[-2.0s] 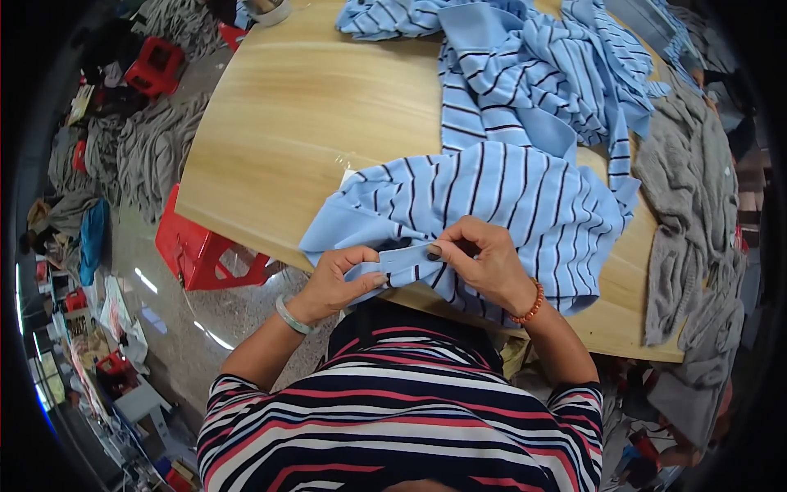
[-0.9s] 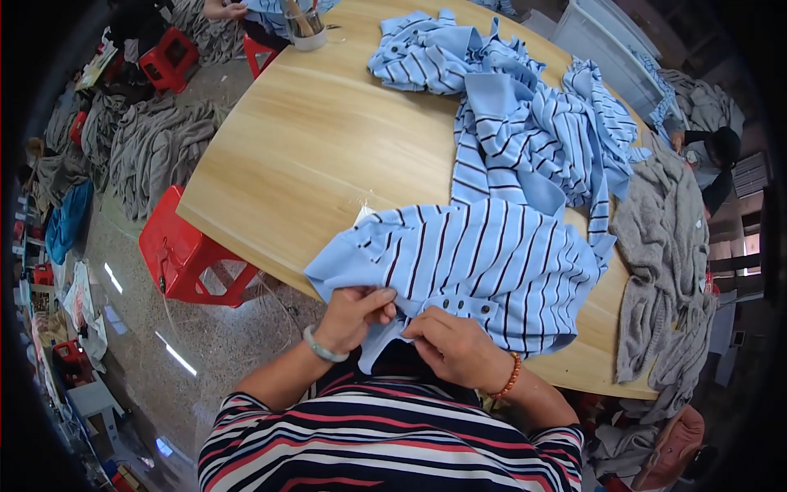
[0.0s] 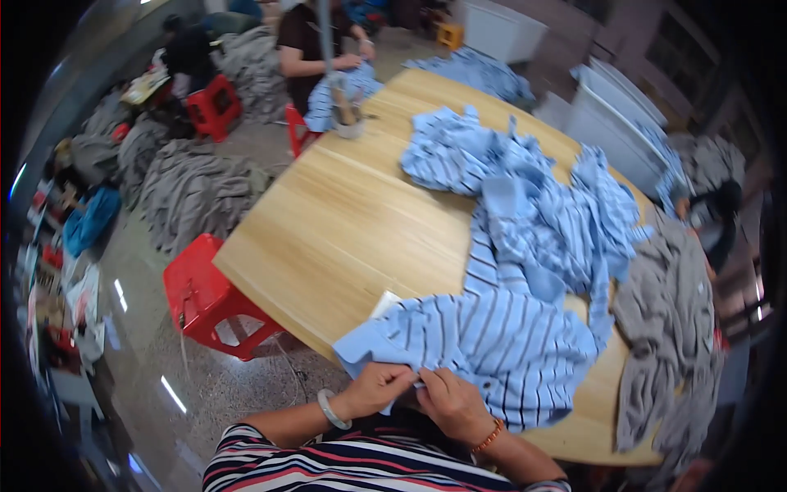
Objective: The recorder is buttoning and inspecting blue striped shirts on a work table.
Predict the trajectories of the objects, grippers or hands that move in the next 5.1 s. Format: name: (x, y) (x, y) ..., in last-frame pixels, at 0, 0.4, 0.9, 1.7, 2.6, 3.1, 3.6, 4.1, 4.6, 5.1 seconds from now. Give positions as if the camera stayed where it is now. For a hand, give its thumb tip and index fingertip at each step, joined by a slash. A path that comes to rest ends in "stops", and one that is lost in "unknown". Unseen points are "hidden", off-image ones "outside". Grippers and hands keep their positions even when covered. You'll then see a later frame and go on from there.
light blue striped polo shirt: (480, 351) (480, 350) (484, 345) (485, 343) (478, 344) (476, 347) (477, 345) (466, 361) (480, 376) (480, 370)
left hand: (413, 378)/(412, 388) (425, 384)/(419, 386) (427, 379)/(421, 380) (427, 372)/(420, 377) (422, 371)/(416, 374) (417, 369)/(413, 372) (419, 369)/(414, 375) (414, 431)/(412, 430) (371, 358)/(390, 341) (349, 361)/(352, 347)
right hand: (423, 393)/(423, 373) (436, 390)/(432, 378) (435, 390)/(434, 378) (445, 381)/(439, 373) (443, 376)/(436, 369) (436, 381)/(433, 371) (434, 373)/(436, 369) (482, 331)/(482, 324) (510, 399)/(509, 386) (509, 383)/(515, 372)

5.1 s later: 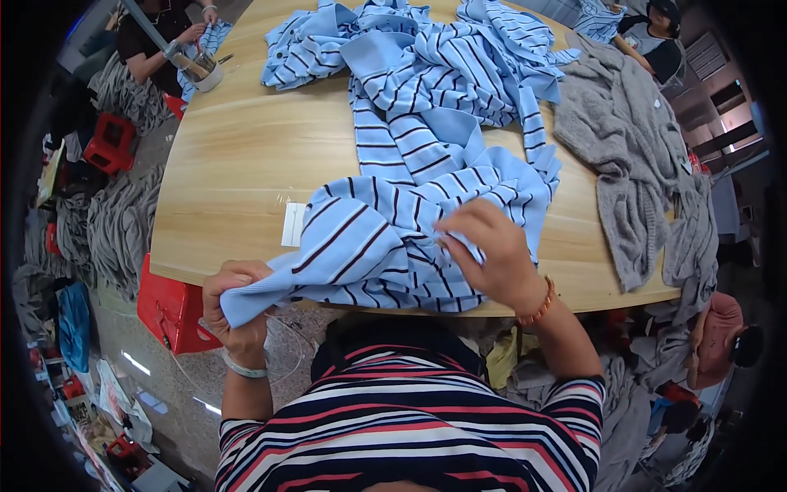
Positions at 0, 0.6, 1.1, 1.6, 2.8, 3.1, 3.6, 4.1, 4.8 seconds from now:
light blue striped polo shirt: (393, 244) (389, 136) (358, 182) (582, 250) hidden hidden hidden hidden hidden
light blue striped polo shirt: (516, 34) (516, 34) (516, 34) (516, 34) (516, 34) (516, 34) (533, 33) (446, 190) (463, 196)
light blue striped polo shirt: (443, 80) (443, 80) (443, 80) (443, 80) (445, 76) (450, 76) (440, 63) stops
left hand: (245, 294)/(242, 278) (135, 191)/(141, 171) (139, 138)/(163, 105) (306, 180)/(313, 184) (330, 206)/(331, 198) (415, 187)/(424, 137) (416, 128)/(434, 113) (398, 236)/(399, 201) (429, 215)/(430, 191)
right hand: (441, 247)/(441, 232) (541, 50)/(522, 55) (402, 245)/(393, 183) (632, 289)/(635, 253) (484, 95)/(477, 90) (490, 72)/(487, 66) (569, 52)/(567, 52) (471, 203)/(467, 152) (564, 167)/(565, 147)

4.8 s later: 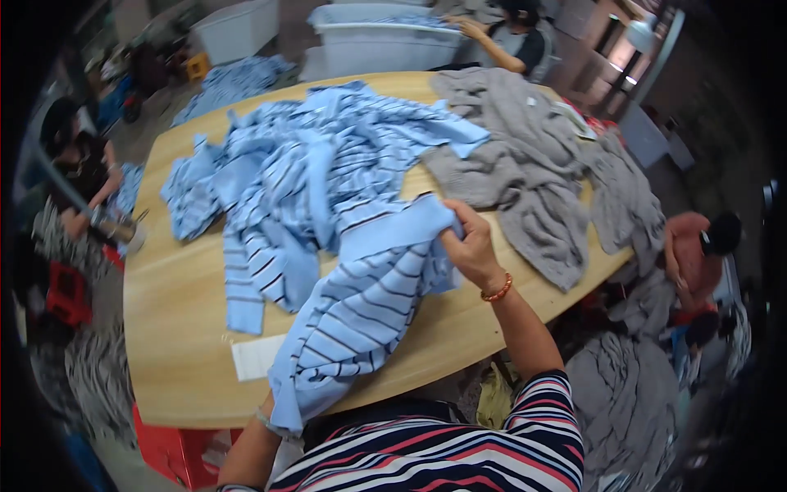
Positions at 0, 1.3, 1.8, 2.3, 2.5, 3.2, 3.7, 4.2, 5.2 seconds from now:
light blue striped polo shirt: (363, 295) (413, 318) (397, 328) (395, 329) (397, 326) (366, 269) (339, 264) (346, 287) (336, 288)
left hand: (335, 326)/(332, 302) (388, 407)/(389, 385) (372, 394)/(370, 369) (370, 420)/(379, 405) (345, 361)/(353, 343) (181, 318)/(179, 304) (176, 250)/(171, 229) (329, 375)/(326, 361) (362, 331)/(362, 310)
right hand: (444, 229)/(439, 209) (516, 267)/(506, 258) (523, 263)/(513, 259) (386, 282)/(371, 254) (389, 269)/(381, 254) (559, 212)/(551, 213) (554, 182)/(549, 172) (390, 317)/(381, 295) (375, 314)/(365, 304)

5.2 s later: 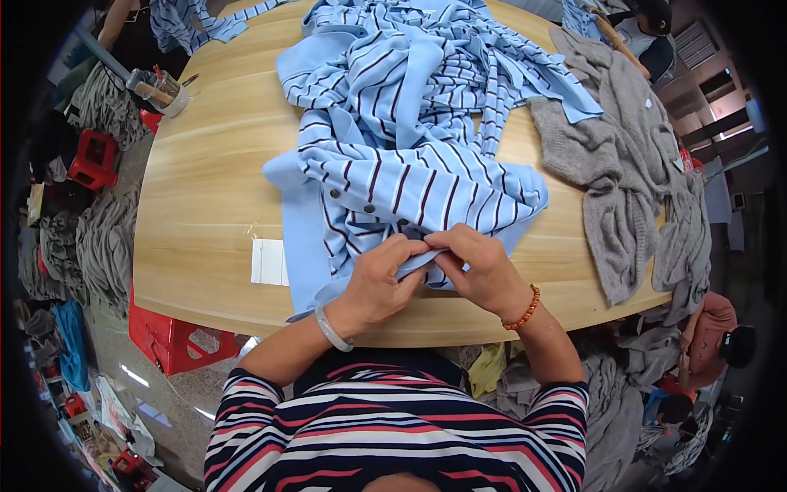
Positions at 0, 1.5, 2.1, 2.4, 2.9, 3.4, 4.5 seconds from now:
left hand: (418, 267)/(428, 244) (411, 263)/(418, 257) (420, 281)/(407, 279) (430, 298)/(411, 277) (414, 276)/(410, 275) (404, 282)/(399, 286) (398, 309)/(397, 297)
right hand: (441, 255)/(437, 240) (427, 281)/(427, 267) (431, 278)/(427, 263) (432, 278)/(429, 264) (436, 278)/(430, 267) (432, 282)/(425, 275) (408, 306)/(405, 299)

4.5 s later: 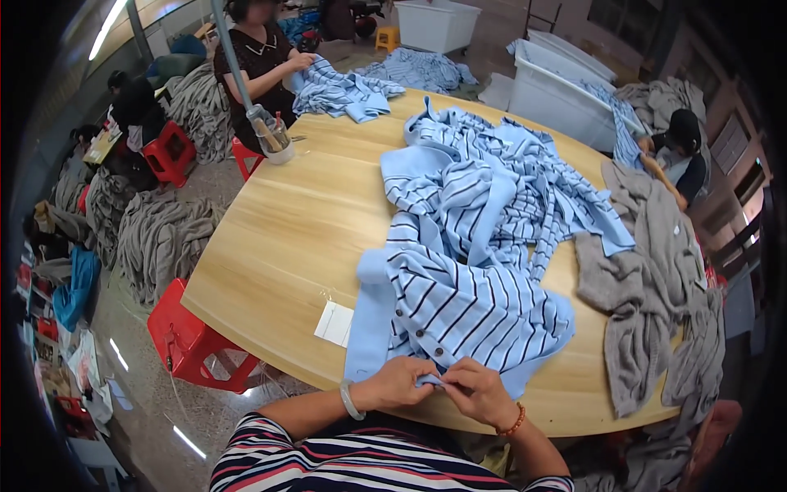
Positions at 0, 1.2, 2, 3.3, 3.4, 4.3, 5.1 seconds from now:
light blue striped polo shirt: (461, 317) (463, 311) (464, 313) (463, 325) (464, 322) (474, 315) (483, 317)
left hand: (435, 388)/(436, 379) (450, 359)/(443, 376) (445, 372)/(434, 372) (410, 391)/(410, 382) (403, 392)/(407, 381) (409, 347)/(410, 346) (412, 355)/(394, 368)
right hand: (446, 386)/(445, 379) (454, 379)/(453, 373) (454, 374)/(456, 359) (430, 386)/(426, 374) (421, 391)/(422, 383) (422, 389)/(422, 381) (425, 378)/(428, 366)

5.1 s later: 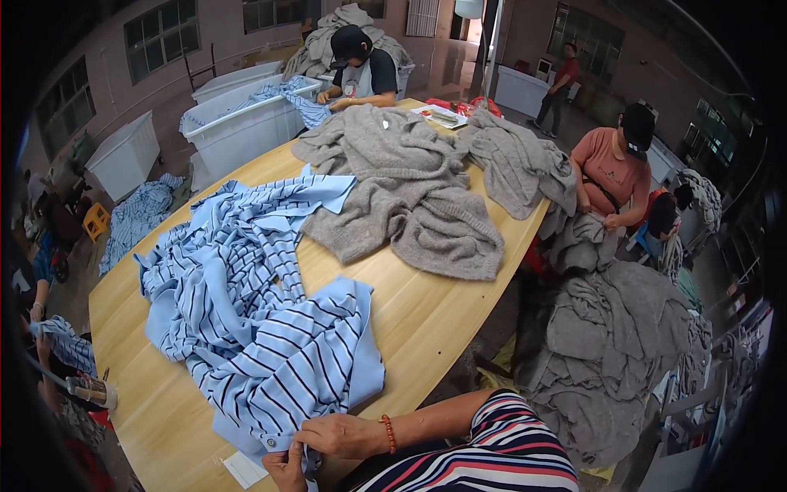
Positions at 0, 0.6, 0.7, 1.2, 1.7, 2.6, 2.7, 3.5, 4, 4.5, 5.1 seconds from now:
light blue striped polo shirt: (295, 369) (291, 375) (291, 375) (288, 378) (289, 373) (288, 379) (286, 377) (279, 388) (290, 397) (282, 392) (272, 406)
left hand: (294, 441)/(301, 458) (307, 447)/(313, 447) (309, 451)/(314, 453) (320, 451)/(318, 454) (312, 442)/(313, 452) (321, 433)/(320, 440) (323, 434)/(321, 442) (300, 463)/(303, 461) (327, 474)/(319, 465) (297, 436)/(303, 435) (308, 437)/(314, 450)
right hand: (316, 445)/(305, 438) (322, 448)/(307, 438) (321, 449)/(310, 440) (335, 443)/(326, 439) (330, 434)/(319, 433) (334, 426)/(326, 426) (335, 425)/(326, 426) (316, 421)/(309, 419) (329, 463)/(318, 463) (339, 449)/(331, 452) (317, 446)/(306, 441)

